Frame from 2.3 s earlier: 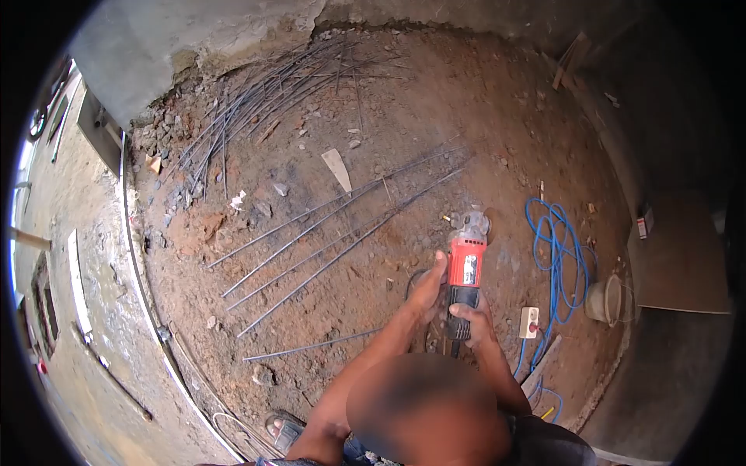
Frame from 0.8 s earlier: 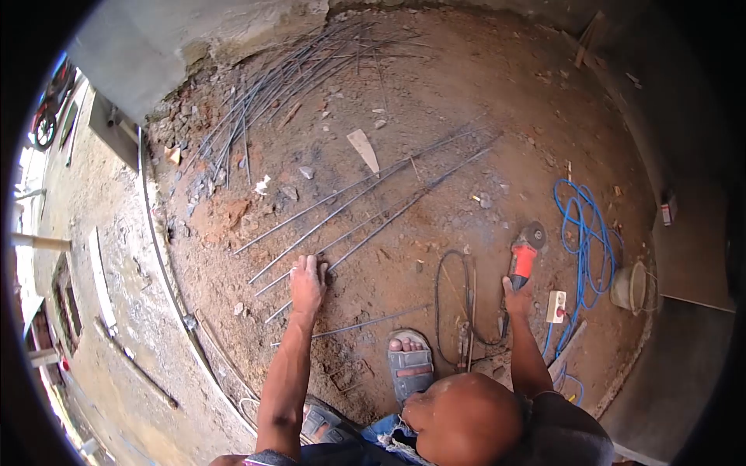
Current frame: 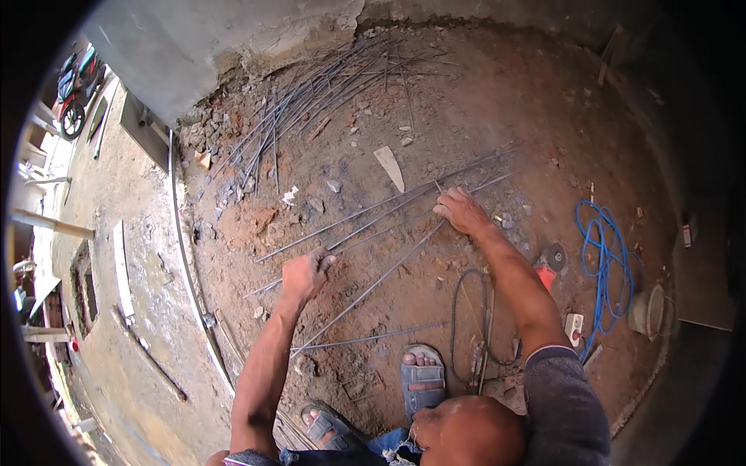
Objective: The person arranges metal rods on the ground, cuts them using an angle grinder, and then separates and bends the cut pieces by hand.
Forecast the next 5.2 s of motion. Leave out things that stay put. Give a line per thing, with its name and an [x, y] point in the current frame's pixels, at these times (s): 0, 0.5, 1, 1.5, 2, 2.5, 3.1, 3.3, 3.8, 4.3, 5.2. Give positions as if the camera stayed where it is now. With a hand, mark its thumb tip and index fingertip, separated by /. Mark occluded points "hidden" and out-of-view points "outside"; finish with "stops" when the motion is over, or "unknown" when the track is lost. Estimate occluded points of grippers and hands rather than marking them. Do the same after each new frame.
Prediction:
long thin metal rod: [379, 205] [347, 232] [349, 223] [345, 225] [348, 228] [321, 161] [340, 228] [354, 238] [354, 235] [325, 232] [313, 263]
long thin metal rod: [402, 260] [360, 249] [355, 231] [353, 240] [345, 225] [317, 164] [336, 227] [350, 236] [349, 230] [311, 228] [322, 280]
short metal rod piece: hidden hidden hidden [263, 281] [270, 298] [277, 239] [273, 296] hidden hidden hidden hidden
left hand: [334, 259]/[325, 260] [291, 254]/[279, 261] [285, 260]/[278, 268] [264, 293]/[255, 302] [268, 302]/[269, 308] [266, 270]/[275, 273] [258, 316]/[257, 315] [235, 168]/[227, 139] [272, 256]/[271, 246] [220, 240]/[211, 218] [313, 283]/[305, 281]
right hand: [437, 212]/[441, 205] [413, 221]/[412, 217] [396, 203]/[398, 200] [381, 222]/[396, 213] [381, 220]/[397, 212] [350, 160]/[369, 160] [366, 263]/[381, 254] [367, 271]/[382, 261] [372, 267]/[375, 245] [364, 254]/[359, 240] [374, 263]/[362, 240]

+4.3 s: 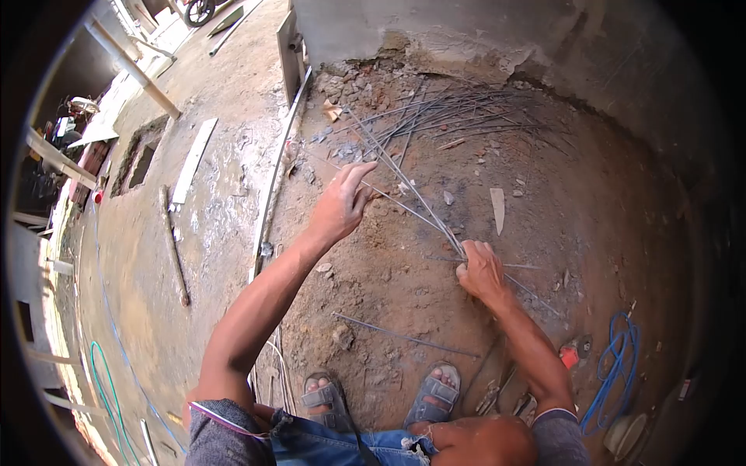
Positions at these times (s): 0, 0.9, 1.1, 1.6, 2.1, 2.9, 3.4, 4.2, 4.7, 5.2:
long thin metal rod: [443, 231] [411, 251] [435, 250] [444, 247] [444, 244] [449, 223] [435, 258] [446, 252] [426, 241] [429, 242]
long thin metal rod: [437, 221] [410, 269] [428, 268] [435, 264] [436, 259] [434, 234] [428, 260] [451, 266] [431, 266] [424, 265]
short metal rod piece: hidden [326, 255] [322, 255] [330, 233] [330, 239] [346, 244] hidden hidden hidden hidden
short metal rod piece: hidden [513, 271] [513, 271] [513, 271] [513, 271] [513, 271] [513, 271] [513, 271] [513, 271] [512, 242]
left hand: [372, 186]/[373, 164] [402, 268]/[394, 263] [407, 269]/[398, 264] [387, 247]/[371, 244] [390, 243]/[376, 242] [364, 245]/[349, 246] [434, 130]/[446, 105] [398, 241]/[393, 238] [375, 272]/[369, 254] [370, 260]/[361, 256]
right hand: [465, 265]/[468, 252] [478, 275]/[475, 253] [443, 276]/[445, 266] [452, 263]/[458, 262] [452, 252]/[457, 252] [444, 245]/[449, 243] [435, 288]/[437, 282] [518, 269]/[520, 263] [493, 269]/[487, 239] [520, 251]/[519, 250]

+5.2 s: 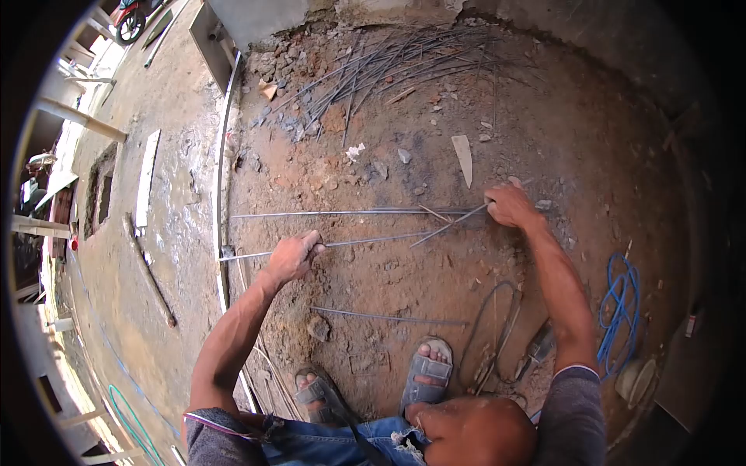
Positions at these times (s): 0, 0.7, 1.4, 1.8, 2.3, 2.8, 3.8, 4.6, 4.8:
red angle grinder: [545, 336] [545, 336] [545, 336] [545, 336] [545, 336] [545, 336] [545, 336] [593, 326] [607, 335]
long thin metal rod: [385, 212] [393, 181] [410, 190] [442, 220] [446, 205] [441, 205] [436, 203] stops
long thin metal rod: [385, 239] [416, 198] [420, 212] [447, 251] [442, 247] stops
left hand: [323, 246]/[313, 244] [324, 203]/[323, 190] [323, 216]/[324, 209] [367, 246]/[365, 241] [346, 227]/[344, 222] [330, 223]/[333, 217] [469, 411]/[493, 404] [462, 339]/[462, 335] [511, 321]/[516, 309]
right hand: [494, 205]/[494, 203] [499, 208]/[495, 181] [500, 214]/[496, 202] [535, 229]/[535, 224] [525, 229]/[526, 221] [523, 230]/[525, 219] [550, 346]/[566, 338] [552, 340]/[562, 338] [540, 351]/[535, 328]

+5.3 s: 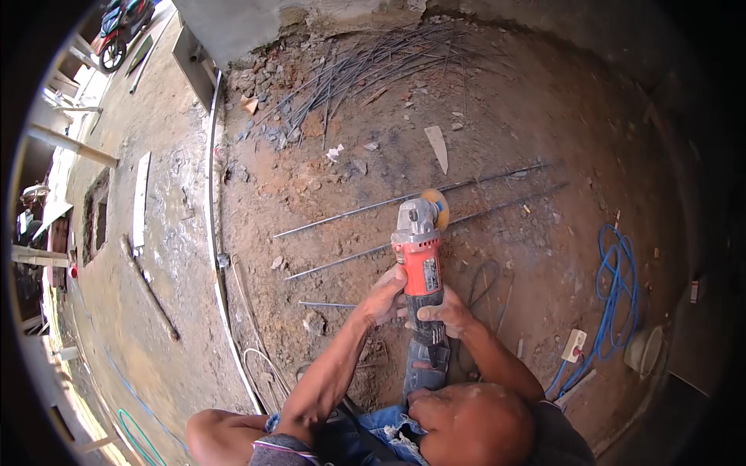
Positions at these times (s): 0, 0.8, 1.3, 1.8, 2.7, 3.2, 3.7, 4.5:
red angle grinder: [422, 268] [452, 279] [461, 267] [450, 214] [426, 213] [426, 213] stops
long thin metal rod: [399, 199] [399, 199] [399, 199] [413, 194] [408, 198] [405, 198] stops
left hand: [401, 271]/[422, 269] [417, 266]/[453, 274] [427, 245]/[461, 253] [348, 213]/[347, 205] [333, 216]/[334, 216] stops
right hand: [421, 314]/[410, 287] [432, 323]/[431, 295] [445, 307]/[441, 290] [448, 244]/[450, 230] [428, 240]/[429, 233] stops

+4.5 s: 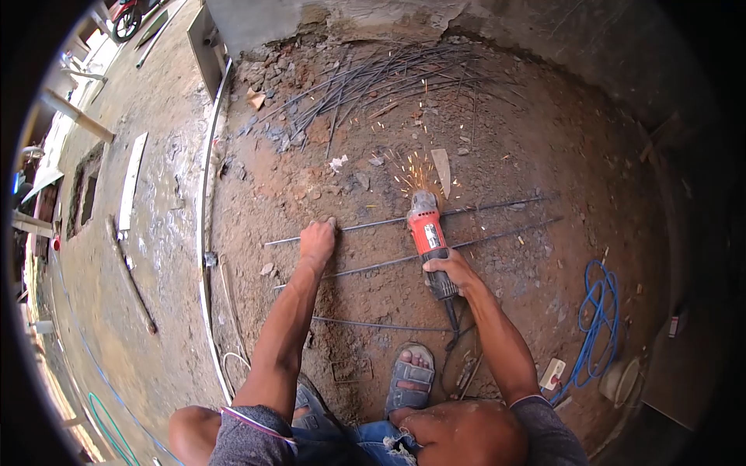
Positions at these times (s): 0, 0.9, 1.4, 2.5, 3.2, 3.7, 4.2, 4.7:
red angle grinder: [429, 236] [429, 236] [429, 236] [428, 236] [428, 236] [479, 270] [440, 277] [439, 277]
left hand: [331, 229]/[329, 228] [331, 229]/[329, 227] [329, 229]/[330, 228] [328, 229]/[329, 229] [331, 228]/[329, 228] [353, 267]/[351, 258] [350, 272]/[349, 271] [351, 272]/[349, 271]
right hand: [426, 266]/[427, 259] [427, 267]/[428, 259] [427, 266]/[428, 260] [428, 265]/[428, 259] [428, 265]/[428, 257] [475, 306]/[473, 292] [438, 310]/[438, 294] [438, 309]/[437, 294]

